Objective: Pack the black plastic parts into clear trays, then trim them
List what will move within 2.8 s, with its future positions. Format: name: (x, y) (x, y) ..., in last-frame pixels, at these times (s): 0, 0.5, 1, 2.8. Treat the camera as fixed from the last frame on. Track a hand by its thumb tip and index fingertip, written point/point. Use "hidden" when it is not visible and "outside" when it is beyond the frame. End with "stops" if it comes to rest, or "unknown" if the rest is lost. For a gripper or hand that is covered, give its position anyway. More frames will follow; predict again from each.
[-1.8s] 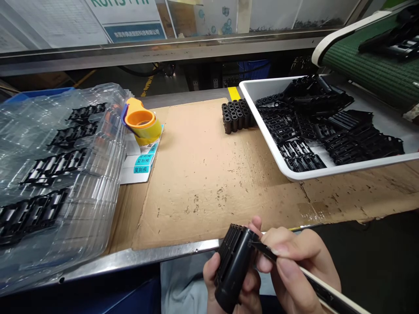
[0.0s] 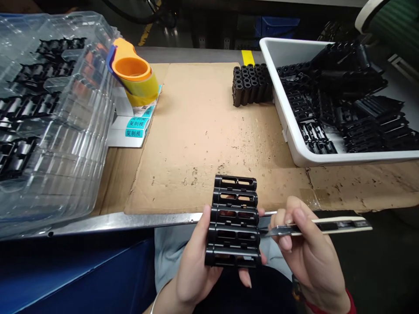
cream-handled craft knife: (318, 228) (297, 224) (303, 226) (286, 278)
black slotted plastic part: (234, 222) (243, 230) (244, 234) hidden
left hand: (215, 201)/(259, 204) (222, 205)/(275, 224) (223, 206)/(280, 240) unknown
right hand: (290, 206)/(290, 234) (270, 207)/(269, 233) (270, 210)/(270, 236) (264, 256)/(262, 264)

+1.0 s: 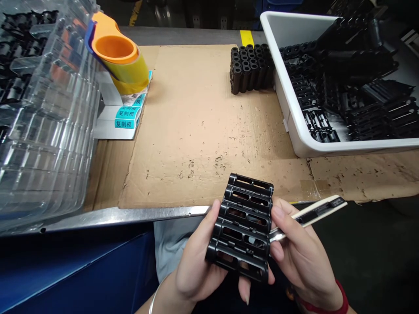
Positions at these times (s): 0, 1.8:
cream-handled craft knife: (304, 219) (286, 273)
right hand: (270, 203)/(270, 229) (263, 250)/(261, 259)

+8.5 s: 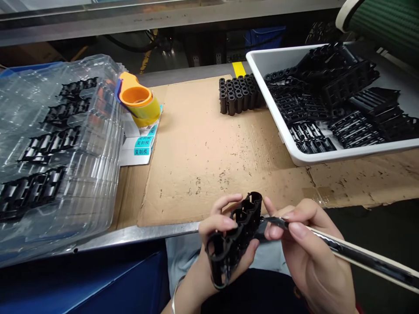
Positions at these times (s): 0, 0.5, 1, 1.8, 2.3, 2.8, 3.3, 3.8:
cream-handled craft knife: (340, 249) (341, 251) (341, 248) (343, 252) (318, 266) (305, 269) (294, 272) (299, 225)
black slotted plastic part: (236, 238) (245, 253) (245, 252) (247, 252) (225, 249) (227, 250) (229, 245) (226, 231)
left hand: (253, 241)/(234, 227) (240, 264)/(249, 210) (239, 268)/(247, 213) (244, 277)/(249, 215) (257, 268)/(228, 213) (251, 262)/(235, 215) (254, 255)/(233, 214) (239, 227)/(227, 218)
right hand: (289, 221)/(288, 226) (286, 230)/(284, 237) (290, 232)/(293, 243) (290, 232)/(289, 241) (275, 239)/(275, 247) unknown

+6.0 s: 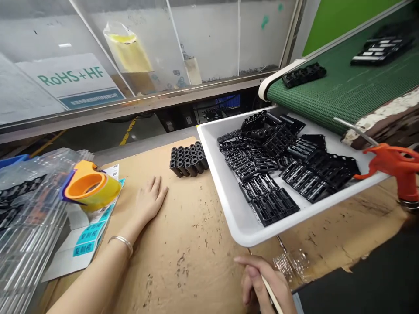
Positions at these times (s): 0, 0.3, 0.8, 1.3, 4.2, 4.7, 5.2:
cream-handled craft knife: (270, 293) outside (245, 175) hidden hidden hidden hidden
black slotted plastic part: (246, 167) (246, 167) (246, 167) hidden hidden outside outside
left hand: (165, 186)/(159, 177) (168, 191)/(162, 180) (142, 188)/(140, 184) outside/(177, 264) unknown
right hand: (247, 267)/(231, 261) (253, 304)/(243, 292) (235, 169)/(244, 168) unknown

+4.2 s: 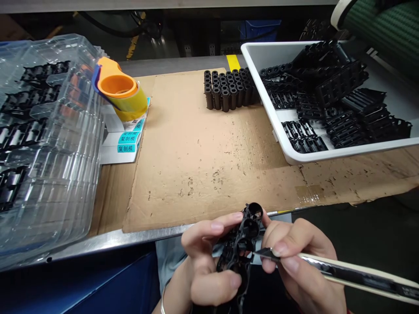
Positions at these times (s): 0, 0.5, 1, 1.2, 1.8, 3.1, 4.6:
cream-handled craft knife: (340, 273) (348, 277) (346, 278) (348, 269) (304, 282) (290, 223) (277, 194)
black slotted plastic part: hidden (241, 261) (243, 263) (243, 261) (226, 249) (224, 234) (198, 88)
right hand: (285, 253)/(281, 262) (288, 246)/(285, 257) (289, 254)/(289, 267) (295, 248)/(292, 257) (260, 258)/(258, 272) (259, 221)/(261, 230) (256, 178)/(250, 173)

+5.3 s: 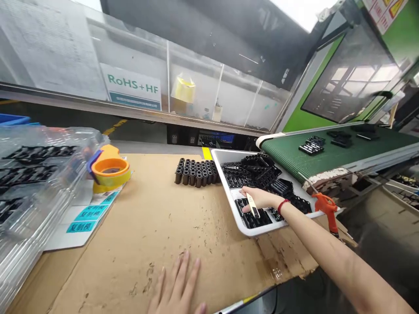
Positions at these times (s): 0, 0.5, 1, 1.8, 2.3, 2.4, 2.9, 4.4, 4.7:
cream-handled craft knife: (253, 206) (261, 185) outside outside outside outside outside outside outside
black slotted plastic part: (248, 206) (254, 185) outside outside outside outside outside outside outside
left hand: (193, 290)/(199, 257) (196, 298)/(200, 262) outside outside outside/(197, 288) outside/(191, 281) outside/(175, 285) outside/(222, 313) outside/(224, 311)
right hand: (238, 200)/(244, 200) (247, 182)/(260, 178) outside/(211, 302) (213, 305)/(235, 306) (226, 286)/(235, 292) (223, 293)/(233, 296) (235, 276)/(230, 279) (223, 296)/(242, 297) (220, 297)/(242, 298)

